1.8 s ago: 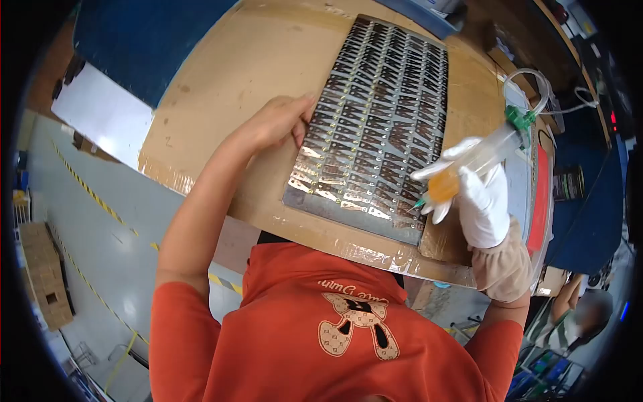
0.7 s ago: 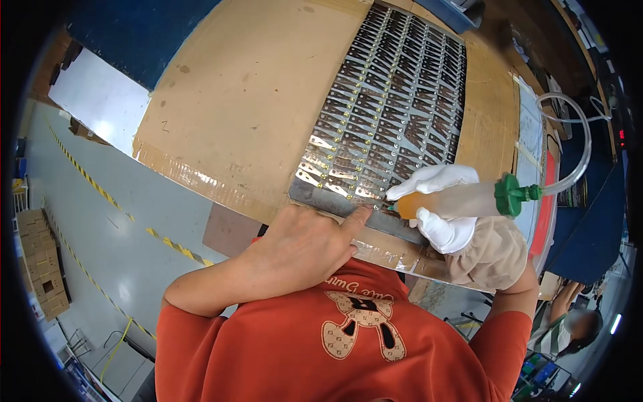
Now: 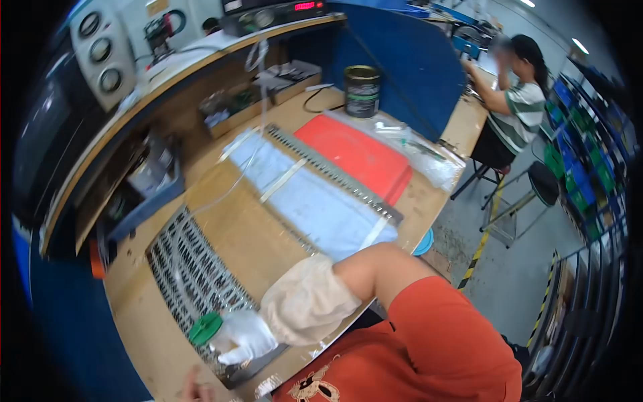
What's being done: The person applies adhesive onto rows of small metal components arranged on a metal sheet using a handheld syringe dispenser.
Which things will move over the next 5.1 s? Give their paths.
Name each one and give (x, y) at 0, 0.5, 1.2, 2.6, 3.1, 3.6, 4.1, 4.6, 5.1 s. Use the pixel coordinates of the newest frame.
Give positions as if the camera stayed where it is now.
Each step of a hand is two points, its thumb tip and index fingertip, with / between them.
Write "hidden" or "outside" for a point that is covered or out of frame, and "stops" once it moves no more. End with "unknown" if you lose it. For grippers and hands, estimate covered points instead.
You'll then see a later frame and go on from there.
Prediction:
syringe dispenser with green cap: (208, 340) (201, 347) (208, 346) hidden (208, 323) (214, 319) (224, 333) (217, 338) (228, 342)
metal sheet with rows of small components: (199, 286) (199, 286) (199, 286) (199, 286) (199, 286) (199, 286) (199, 286) (199, 286) (212, 299)
left hand: (206, 387)/(195, 366) (159, 353)/(144, 348) (154, 357)/(145, 354) (170, 295)/(160, 300) (371, 360)/(326, 361) unknown
right hand: (224, 358)/(214, 340) (226, 361)/(208, 331) (225, 365)/(225, 344) (226, 363)/(220, 350) (234, 364)/(228, 350) (231, 363)/(217, 344) (228, 360)/(225, 353) (223, 359)/(214, 344) (236, 360)/(223, 349)

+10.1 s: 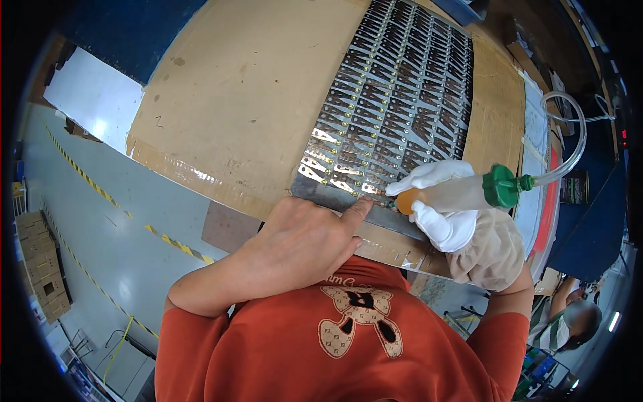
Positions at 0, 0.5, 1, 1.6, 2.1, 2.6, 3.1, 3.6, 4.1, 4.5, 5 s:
syringe dispenser with green cap: (456, 194) (459, 192) (462, 182) (461, 181) (461, 178) (460, 181) (467, 168) (461, 166) (463, 165) (463, 164) (467, 157)
left hand: (353, 243)/(364, 202) (351, 243)/(364, 204) (357, 235)/(366, 200) (359, 231)/(366, 195) (357, 230)/(364, 196) (359, 231)/(366, 195) (359, 226)/(364, 193) (359, 223)/(368, 188) (367, 217)/(369, 183) (360, 222)/(367, 188) (368, 207)/(372, 174)
right hand: (415, 207)/(417, 183) (418, 207)/(420, 180) (416, 198)/(423, 173) (420, 194)/(421, 167) (422, 193)/(421, 167) (419, 194)/(420, 170) (426, 184)/(427, 157) (423, 178)/(423, 155) (423, 177)/(423, 151) (423, 177)/(425, 153) (425, 170)/(428, 147)

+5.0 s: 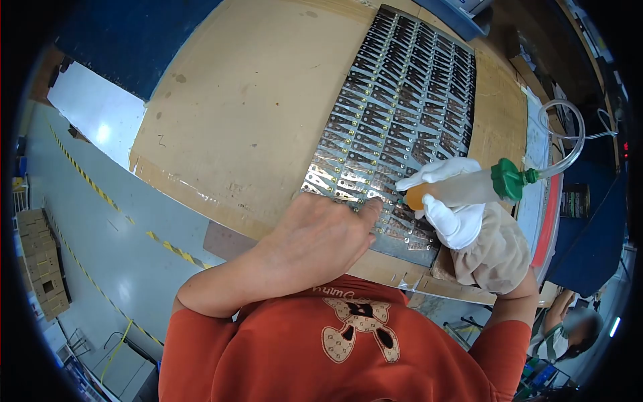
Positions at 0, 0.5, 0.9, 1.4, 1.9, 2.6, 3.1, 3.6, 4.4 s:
syringe dispenser with green cap: (464, 188) (461, 188) (462, 187) (469, 171) (464, 177) (466, 173) (468, 165) (466, 166) (473, 154)
left hand: (366, 235)/(370, 202) (370, 233)/(373, 199) (366, 234)/(370, 205) (369, 228)/(373, 198) (372, 220)/(374, 189) (373, 219)/(372, 192) (376, 212)/(376, 179) (378, 209)/(376, 180) (376, 204)/(378, 178)
right hand: (422, 200)/(427, 177) (422, 201)/(424, 178) (424, 201)/(423, 178) (430, 185)/(433, 160) (426, 188)/(429, 164) (428, 185)/(432, 161) (431, 176)/(432, 152) (429, 176)/(431, 154) (434, 167)/(438, 143)

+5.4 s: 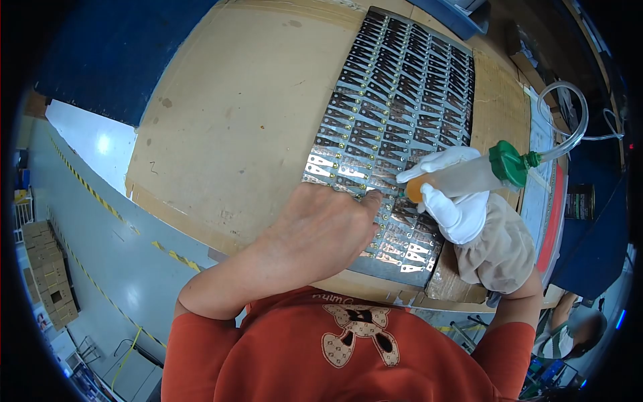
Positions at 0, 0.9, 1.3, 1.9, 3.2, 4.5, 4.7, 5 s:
syringe dispenser with green cap: (463, 176) (465, 166) (466, 168) (468, 162) (467, 155) (470, 146) (470, 144) (478, 135)
left hand: (365, 220)/(367, 197) (365, 212)/(373, 184) (366, 209)/(373, 184) (364, 210)/(370, 187) (364, 199)/(372, 180) (372, 192)/(375, 168) stops
right hand: (423, 188)/(429, 161) (427, 176)/(433, 152) (425, 180)/(430, 155) (430, 174)/(435, 150) (428, 165)/(435, 141) (430, 159)/(438, 134) (430, 155)/(438, 132) (436, 147)/(443, 125)

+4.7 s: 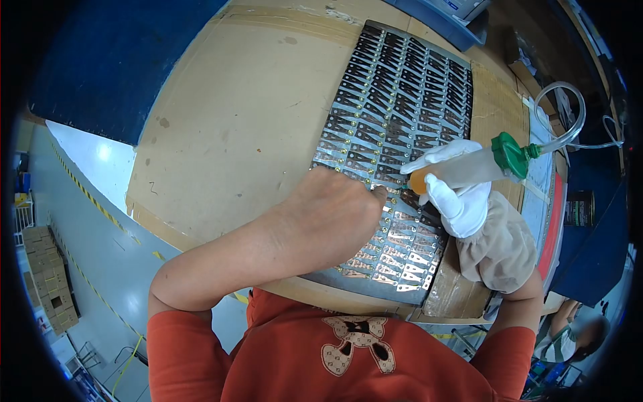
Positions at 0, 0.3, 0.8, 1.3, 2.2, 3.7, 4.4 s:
syringe dispenser with green cap: (466, 168) (474, 159) (467, 159) (468, 160) (471, 147) (471, 137) (471, 137)
left hand: (368, 223)/(371, 192) (369, 222)/(372, 191) (371, 214)/(377, 185) (372, 213)/(377, 184) (375, 203)/(381, 176) (380, 192)/(385, 165) (380, 191)/(384, 166)
right hand: (426, 179)/(434, 156) (431, 173)/(439, 150) (428, 171)/(438, 148) (429, 172)/(437, 148) (431, 159)/(442, 133) (435, 146)/(446, 123) (431, 147)/(439, 130)

